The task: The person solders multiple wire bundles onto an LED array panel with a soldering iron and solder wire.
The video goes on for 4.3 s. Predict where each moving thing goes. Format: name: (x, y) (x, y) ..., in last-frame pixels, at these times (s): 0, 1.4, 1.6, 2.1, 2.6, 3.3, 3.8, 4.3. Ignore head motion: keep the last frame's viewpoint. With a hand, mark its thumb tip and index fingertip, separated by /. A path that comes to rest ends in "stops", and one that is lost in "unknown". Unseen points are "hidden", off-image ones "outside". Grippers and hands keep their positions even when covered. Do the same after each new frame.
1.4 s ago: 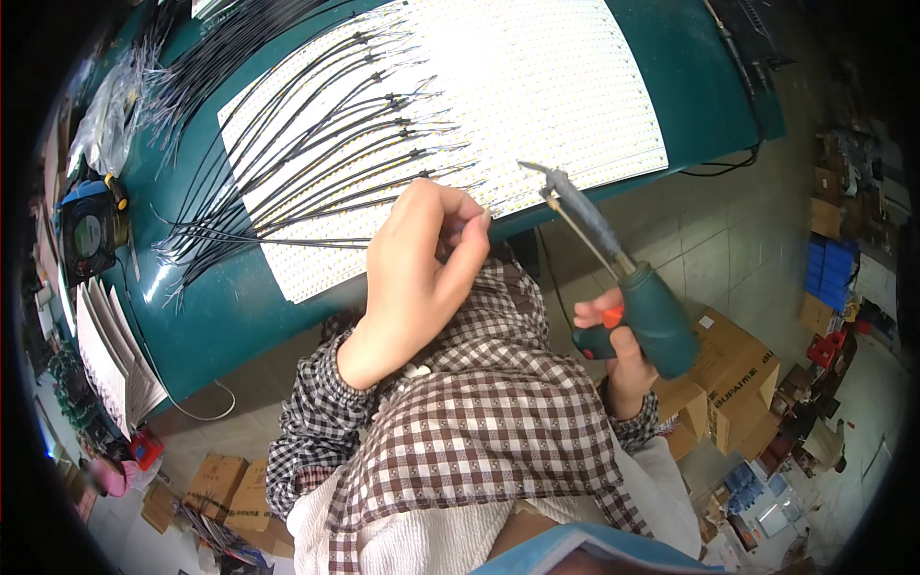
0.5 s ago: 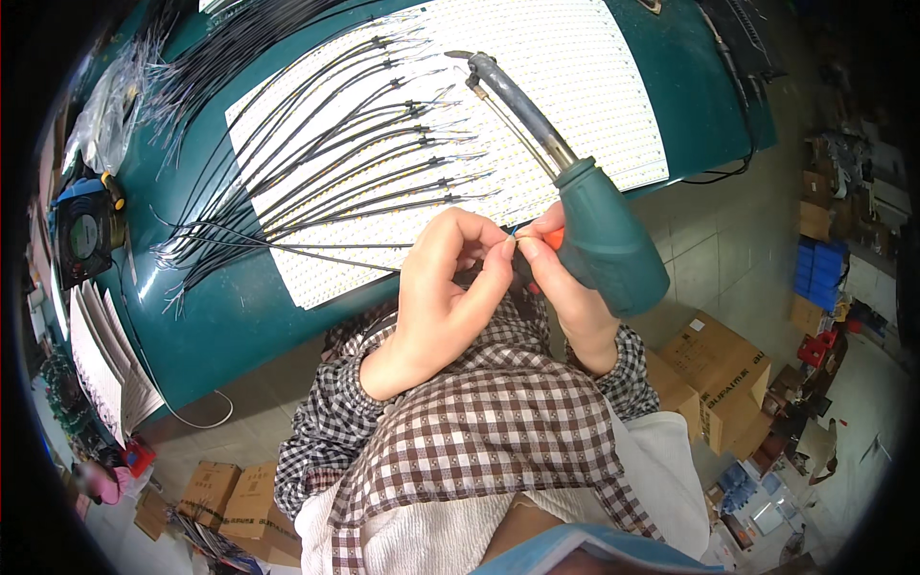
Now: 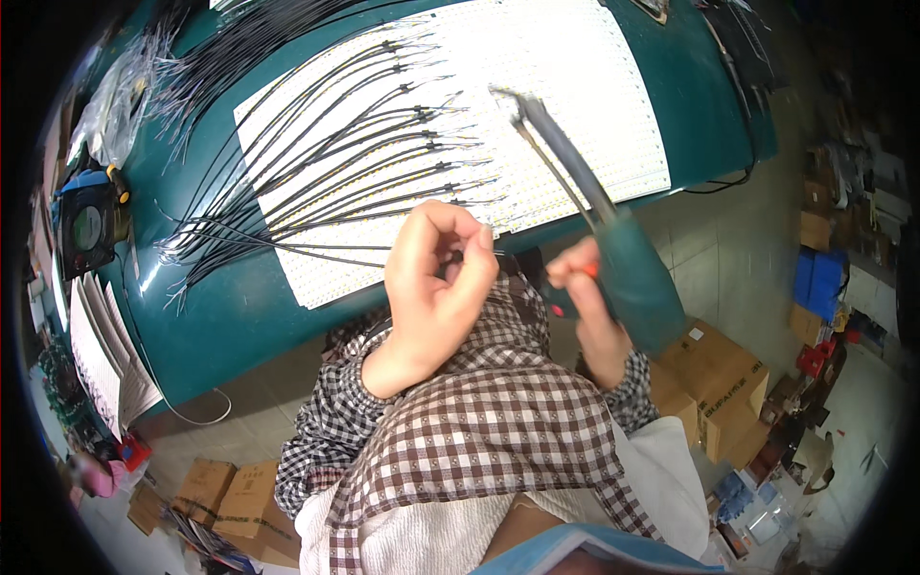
green soldering gun: (625, 259) (647, 330) (640, 331) (628, 333) (622, 331) stops
left hand: (487, 235)/(473, 238) (486, 227)/(479, 222) stops
right hand: (555, 279)/(569, 252) (607, 354)/(628, 303) (602, 356)/(630, 303) (584, 357)/(611, 312) (579, 353)/(602, 312) stops

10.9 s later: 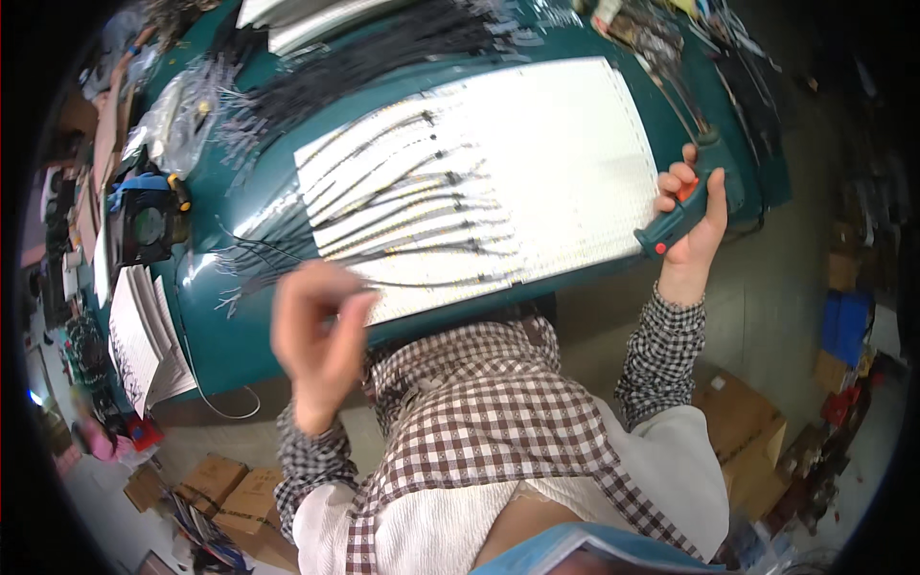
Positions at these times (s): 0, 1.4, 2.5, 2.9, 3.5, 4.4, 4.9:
green soldering gun: (707, 175) (712, 169) (698, 156) (702, 161) (758, 239) (700, 158) (756, 90)
white LED panel with black wires: (482, 184) (482, 184) (397, 154) hidden (500, 185) (477, 213) (477, 210)
black cable: (402, 285) (402, 285) (288, 241) (352, 205) (518, 140) (378, 247) (378, 247)
left hand: (358, 294)/(340, 282) (306, 293)/(295, 221) (182, 237)/(177, 205) unknown
right hand: (720, 175)/(684, 149) (727, 169)/(699, 144) (705, 157)/(681, 139) (714, 159)/(692, 137) (758, 246)/(740, 214) (686, 163)/(669, 144) (769, 94)/(721, 75)

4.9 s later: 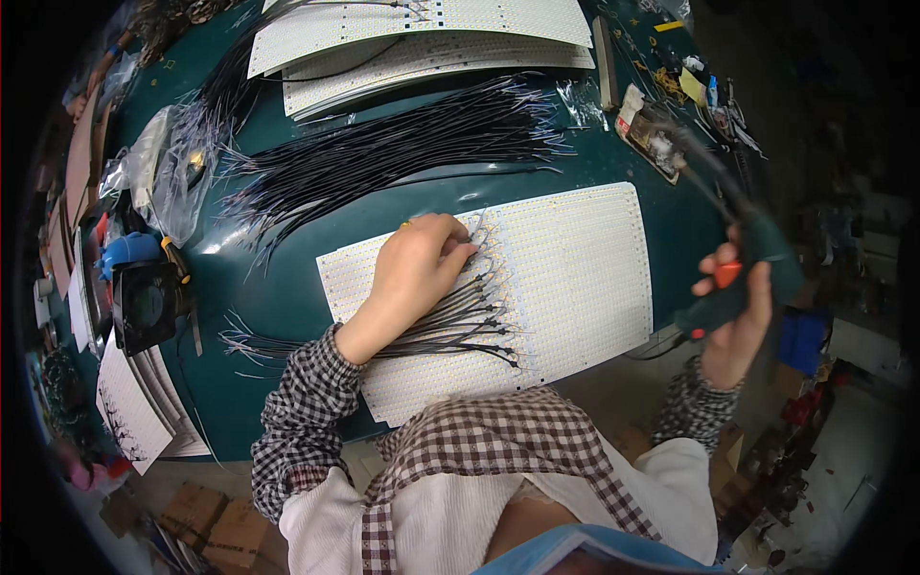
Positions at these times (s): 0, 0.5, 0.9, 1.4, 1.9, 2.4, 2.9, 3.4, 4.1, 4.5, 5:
green soldering gun: (756, 252) (651, 243) (647, 244) (655, 241) (663, 248) (669, 260) (746, 267) (724, 320) (724, 325) (645, 279) (653, 296)
white LED panel with black wires: (496, 298) (494, 301) (494, 301) (494, 301) (492, 294) (463, 284) (350, 124) (484, 194) (484, 300) (503, 323) (455, 306)
black cable: (424, 351) (424, 351) (424, 351) (424, 351) (428, 350) (387, 345) (502, 285) (625, 218) (548, 291) (439, 376) (395, 372)
left hand: (468, 248)/(457, 240) (459, 235)/(450, 225) (440, 268)/(428, 248) (356, 404)/(318, 332) (355, 369)/(337, 355) (297, 372)/(284, 352) unknown
right hand: (766, 263)/(732, 226) (658, 251)/(626, 236) (653, 255)/(622, 236) (662, 252)/(631, 232) (670, 257)/(643, 234) (682, 264)/(653, 240) (750, 285)/(736, 247) (728, 328)/(722, 302) (727, 342)/(709, 304) (660, 296)/(626, 268) (657, 314)/(626, 283)

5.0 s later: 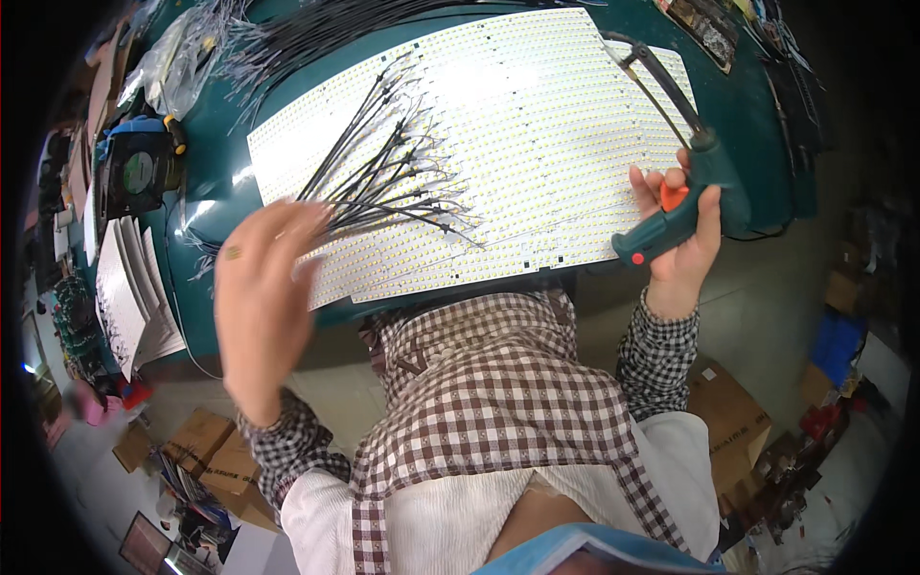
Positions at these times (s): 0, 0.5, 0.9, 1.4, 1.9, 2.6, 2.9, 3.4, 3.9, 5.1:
green soldering gun: (710, 170) (642, 313) (621, 345) (613, 347) (632, 344) (632, 342) (632, 341) (633, 338) (632, 338) (617, 348)
black cable: (367, 223) (346, 228) (352, 240) (353, 242) (350, 242) (349, 249) (349, 249) (349, 249) (348, 255) hidden
left hand: (309, 273)/(318, 222) (463, 253)/(465, 243) (465, 254)/(462, 248) (467, 253)/(461, 247) (463, 257)/(461, 251) (463, 254)/(458, 243) (464, 251)/(457, 245) (459, 247)/(454, 238) (462, 251)/(458, 245) unknown
right hand: (716, 191)/(675, 152) (627, 344)/(617, 302) (578, 375)/(598, 322) (569, 374)/(589, 322) (587, 375)/(609, 319) unknown

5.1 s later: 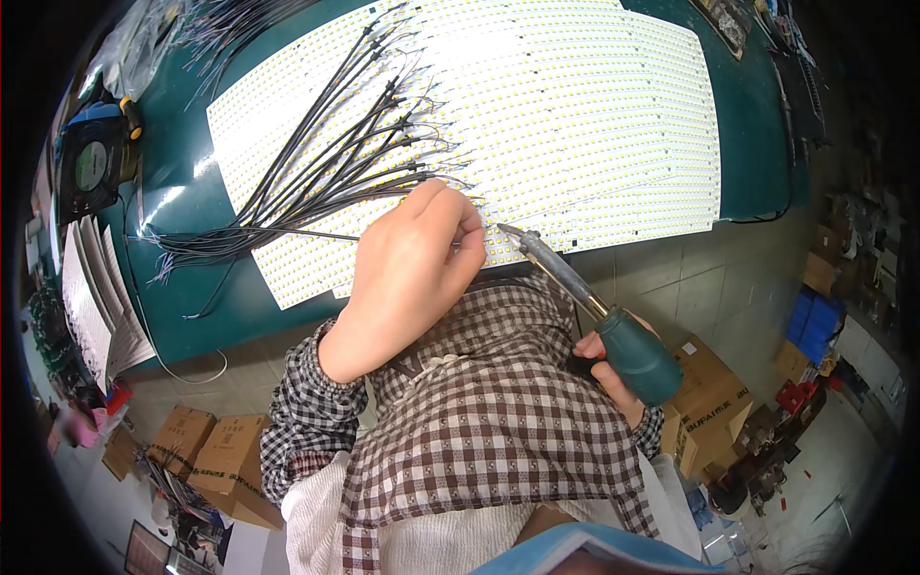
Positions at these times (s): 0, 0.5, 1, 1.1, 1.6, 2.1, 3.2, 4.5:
green soldering gun: (625, 338) (622, 337) (619, 335) (618, 334) (626, 338) (627, 337) (621, 336) (709, 208)
right hand: (579, 370)/(601, 311) (574, 365)/(598, 309) (571, 363)/(592, 310) (570, 362)/(591, 310) (576, 368)/(601, 310) (577, 369)/(599, 311) (573, 366)/(594, 311) (709, 257)/(661, 208)

